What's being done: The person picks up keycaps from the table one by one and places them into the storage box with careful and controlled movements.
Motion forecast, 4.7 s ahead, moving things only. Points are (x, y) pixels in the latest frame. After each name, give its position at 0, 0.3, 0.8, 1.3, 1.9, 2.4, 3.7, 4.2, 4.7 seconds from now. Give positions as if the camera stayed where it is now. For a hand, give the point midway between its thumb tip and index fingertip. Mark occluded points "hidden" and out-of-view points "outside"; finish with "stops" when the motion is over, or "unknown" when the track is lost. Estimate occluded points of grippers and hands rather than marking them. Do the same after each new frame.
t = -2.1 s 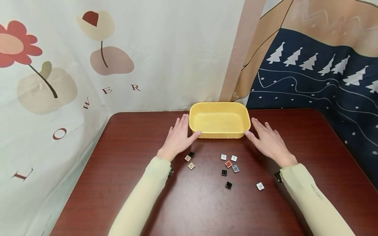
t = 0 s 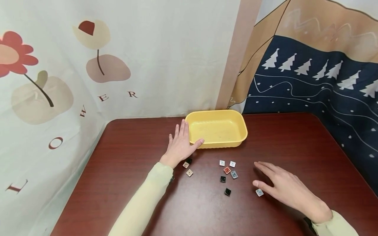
white keycap: (259, 192) (259, 192) (259, 192) (257, 184) (247, 151) (237, 137) (219, 133) stops
right hand: (249, 174) (247, 188) (251, 196) (249, 186) (241, 152) (231, 138) (213, 133) (215, 128) (215, 137)

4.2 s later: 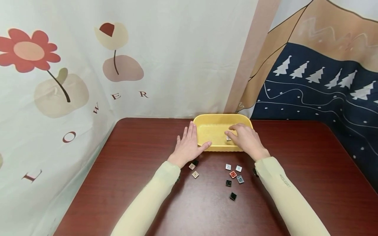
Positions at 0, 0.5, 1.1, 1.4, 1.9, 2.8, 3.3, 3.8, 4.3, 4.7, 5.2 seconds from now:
black keycap: (233, 196) (233, 196) (233, 196) (233, 196) (233, 196) hidden hidden hidden hidden hidden (235, 137)
right hand: (223, 131) (223, 140) (218, 161) (220, 174) (222, 196) (225, 204) (229, 200) (226, 191) (231, 166) (231, 155) (228, 140)

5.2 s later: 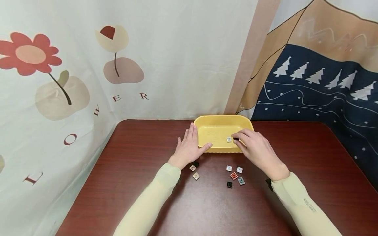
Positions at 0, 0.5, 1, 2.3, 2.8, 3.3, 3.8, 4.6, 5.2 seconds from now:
right hand: (229, 141) (229, 132) (228, 135) (235, 133) (238, 145) (239, 160) (235, 177) (235, 185) (236, 185)

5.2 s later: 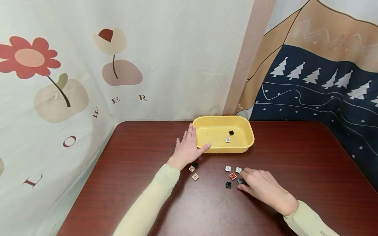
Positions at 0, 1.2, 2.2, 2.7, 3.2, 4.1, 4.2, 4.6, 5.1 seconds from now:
blue-gray keycap: (241, 182) (248, 163) (232, 134) (225, 132) (221, 135) (219, 140) stops
right hand: (235, 185) (240, 164) (226, 136) (219, 134) (214, 136) (221, 133) (222, 134) (224, 141) (228, 156)

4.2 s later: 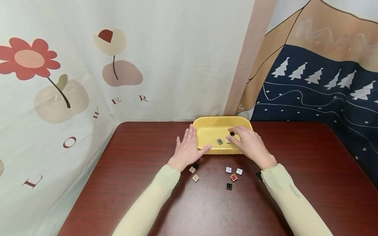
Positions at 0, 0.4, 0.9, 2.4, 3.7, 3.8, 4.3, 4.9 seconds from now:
white keycap: (239, 171) (239, 171) (239, 171) hidden (243, 170) (242, 169) (238, 157) (234, 144)
right hand: (223, 135) (224, 142) (229, 158) (232, 178) (236, 173) (235, 171) (231, 159) (227, 147)

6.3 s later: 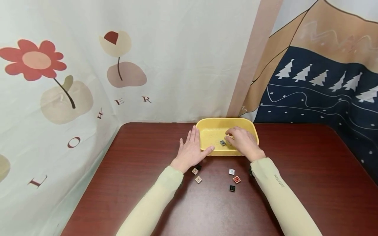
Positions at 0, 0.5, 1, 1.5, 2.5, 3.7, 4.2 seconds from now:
right hand: (221, 137) (227, 137) (229, 143) (229, 152) (226, 182) (224, 192) (225, 192)

